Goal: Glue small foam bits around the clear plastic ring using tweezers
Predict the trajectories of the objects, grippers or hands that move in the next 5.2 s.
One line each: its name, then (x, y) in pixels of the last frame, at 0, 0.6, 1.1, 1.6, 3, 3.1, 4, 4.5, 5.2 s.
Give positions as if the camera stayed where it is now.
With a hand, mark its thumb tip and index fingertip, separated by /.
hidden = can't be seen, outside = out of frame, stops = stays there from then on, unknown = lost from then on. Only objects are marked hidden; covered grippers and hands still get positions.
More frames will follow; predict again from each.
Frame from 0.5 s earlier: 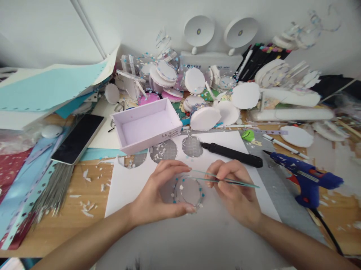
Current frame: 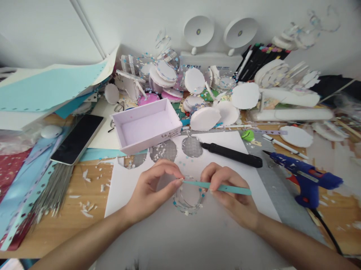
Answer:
teal tweezers: (218, 187) (225, 159) (219, 162) (227, 167) (231, 171) (233, 168) (156, 225) (153, 222) (165, 224)
blue hot glue gun: (307, 176) (307, 176) (307, 176) (307, 176) (307, 176) (307, 176) (307, 176) (305, 175) (353, 144)
tiny light blue foam star: hidden hidden hidden hidden hidden hidden (154, 169) (161, 169) (173, 178)
left hand: (181, 179)/(183, 180) (169, 161)/(170, 166) (164, 160)/(170, 157) (173, 169)/(178, 168) (173, 180)/(181, 183) (167, 177)/(176, 183) (161, 187)/(163, 214) (163, 186)/(160, 214) (177, 194)/(169, 218)
right hand: (212, 190)/(211, 193) (213, 160)/(217, 155) (210, 162)/(211, 163) (218, 168)/(222, 169) (229, 171)/(232, 172) (229, 170)/(234, 169) (250, 235)/(236, 230) (290, 188)/(303, 188) (293, 151)/(313, 165)

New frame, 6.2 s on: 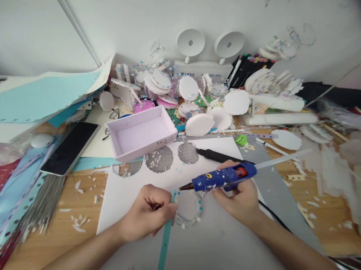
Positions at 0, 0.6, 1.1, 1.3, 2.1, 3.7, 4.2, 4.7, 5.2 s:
teal tweezers: (168, 231) (168, 231) (167, 233) (167, 234) (167, 234) (161, 226) (167, 227) (230, 171) (212, 188)
blue hot glue gun: (223, 179) (221, 179) (222, 180) (222, 180) (222, 181) (308, 189) stops
tiny light blue foam star: (175, 191) (177, 191) (175, 190) (176, 191) (176, 191) (162, 179) (177, 179) (194, 178) (182, 202)
left hand: (181, 204)/(166, 228) (181, 203)/(163, 226) (179, 205)/(163, 225) (178, 205)/(166, 227) (179, 206)/(160, 226) (166, 189)/(163, 216) (162, 182)/(144, 216) (196, 232)/(192, 184) (193, 214)/(188, 186)

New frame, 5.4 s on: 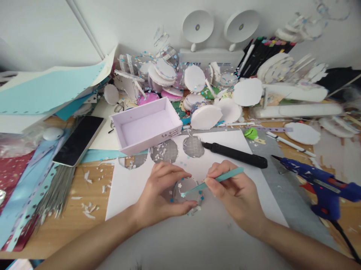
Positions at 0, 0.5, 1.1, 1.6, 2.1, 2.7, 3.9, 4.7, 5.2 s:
teal tweezers: (214, 181) (212, 181) (209, 181) (210, 181) (239, 152) (221, 160) (228, 155) (173, 146) (182, 148)
clear plastic ring decorated with foam bits: (187, 195) (187, 195) (188, 195) (187, 195) (187, 186) (185, 195) stops
pale pink open box: (147, 125) (147, 125) (147, 125) (147, 125) (147, 125) (147, 125) (145, 125) (153, 136) (152, 136)
tiny light blue foam star: (183, 195) (181, 194) (182, 195) (181, 195) (180, 186) (181, 194) hidden hidden hidden
left hand: (196, 204)/(193, 178) (198, 204)/(193, 178) (198, 206)/(193, 178) (198, 206)/(193, 179) (195, 206)/(191, 169) (195, 218)/(194, 177) (142, 150)/(146, 142) (147, 166)/(154, 160) (145, 166)/(154, 162)
right hand: (209, 179)/(212, 182) (205, 178)/(208, 181) (204, 179)/(207, 181) (206, 178)/(208, 180) (233, 150)/(235, 150) (211, 159)/(215, 160) (216, 157)/(223, 161) (165, 147)/(166, 148) (178, 148)/(181, 151)

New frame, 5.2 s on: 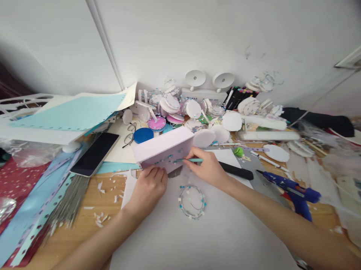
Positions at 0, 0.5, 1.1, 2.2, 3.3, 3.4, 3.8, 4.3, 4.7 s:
teal tweezers: (189, 160) (195, 161) (209, 171) (213, 165) (215, 165) (218, 162) (220, 161) (217, 166) (215, 168)
pale pink open box: (164, 150) (165, 150) (164, 151) (159, 136) stops
left hand: (160, 174)/(165, 172) (162, 175)/(167, 173) (162, 173)/(167, 171) (193, 164)/(194, 163) (195, 166)/(196, 165) (192, 165)/(193, 167) (186, 165)/(190, 166) (187, 164)/(192, 165) (183, 167)/(182, 170)
right hand: (186, 160)/(188, 162) (191, 161)/(194, 161) (204, 171)/(208, 171) (209, 166)/(212, 166) (213, 162)/(217, 165) (217, 160)/(220, 163) (218, 159)/(221, 161) (211, 164)/(215, 167) (209, 168)/(213, 170)

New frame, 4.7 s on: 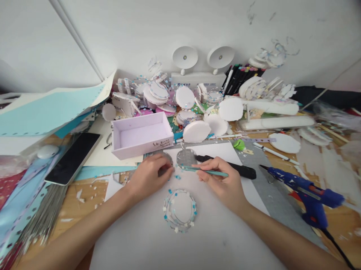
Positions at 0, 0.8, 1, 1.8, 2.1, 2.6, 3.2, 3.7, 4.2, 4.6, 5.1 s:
teal tweezers: (206, 171) (207, 171) (206, 170) (207, 169) (209, 167) (217, 174) (214, 170) (208, 171) (207, 168) (210, 166) (214, 165)
left hand: (170, 169)/(169, 173) (172, 163)/(171, 170) (166, 163)/(168, 168) (171, 168)/(168, 170) (171, 166)/(165, 170) (174, 176)/(176, 180) (177, 172)/(178, 175) (183, 166)/(182, 168) (182, 167)/(181, 170) (181, 166)/(179, 172) (189, 178)/(190, 178)
right hand: (198, 171)/(204, 173) (200, 170)/(205, 172) (200, 170)/(205, 172) (201, 168)/(206, 170) (202, 166)/(207, 168) (215, 173)/(221, 173) (207, 169)/(213, 171) (201, 171)/(206, 172) (203, 168)/(208, 168) (208, 163)/(213, 167) (213, 164)/(217, 164)

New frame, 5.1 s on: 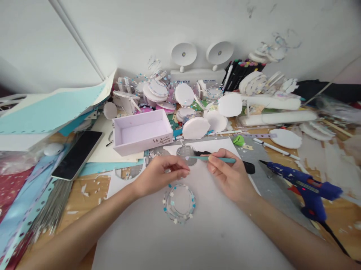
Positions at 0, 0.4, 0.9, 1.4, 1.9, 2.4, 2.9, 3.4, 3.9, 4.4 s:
teal tweezers: (212, 159) (227, 153) (219, 157) (216, 159) (216, 162) (184, 235) outside (151, 231) (159, 219) (161, 220)
blue hot glue gun: (307, 186) (307, 186) (307, 186) (307, 186) (307, 186) (307, 186) (307, 186) (306, 183) (314, 139) (221, 172)
clear plastic ring decorated with foam bits: (179, 202) (179, 202) (179, 202) (179, 201) (178, 184) stops
tiny purple foam bit: (187, 158) hidden hidden hidden hidden hidden (150, 214) (145, 189) (162, 178) hidden
left hand: (187, 172)/(188, 172) (173, 165)/(174, 168) (169, 163)/(179, 159) (186, 223)/(187, 179) (187, 200)/(181, 163) (190, 232)/outside (161, 235)/(168, 259) (149, 202)/(155, 223) (164, 191)/(165, 215) (172, 198)/(168, 230)
right hand: (211, 158)/(215, 159) (227, 152)/(230, 154) (219, 157)/(222, 155) (215, 158)/(219, 159) (213, 161)/(218, 163) unknown

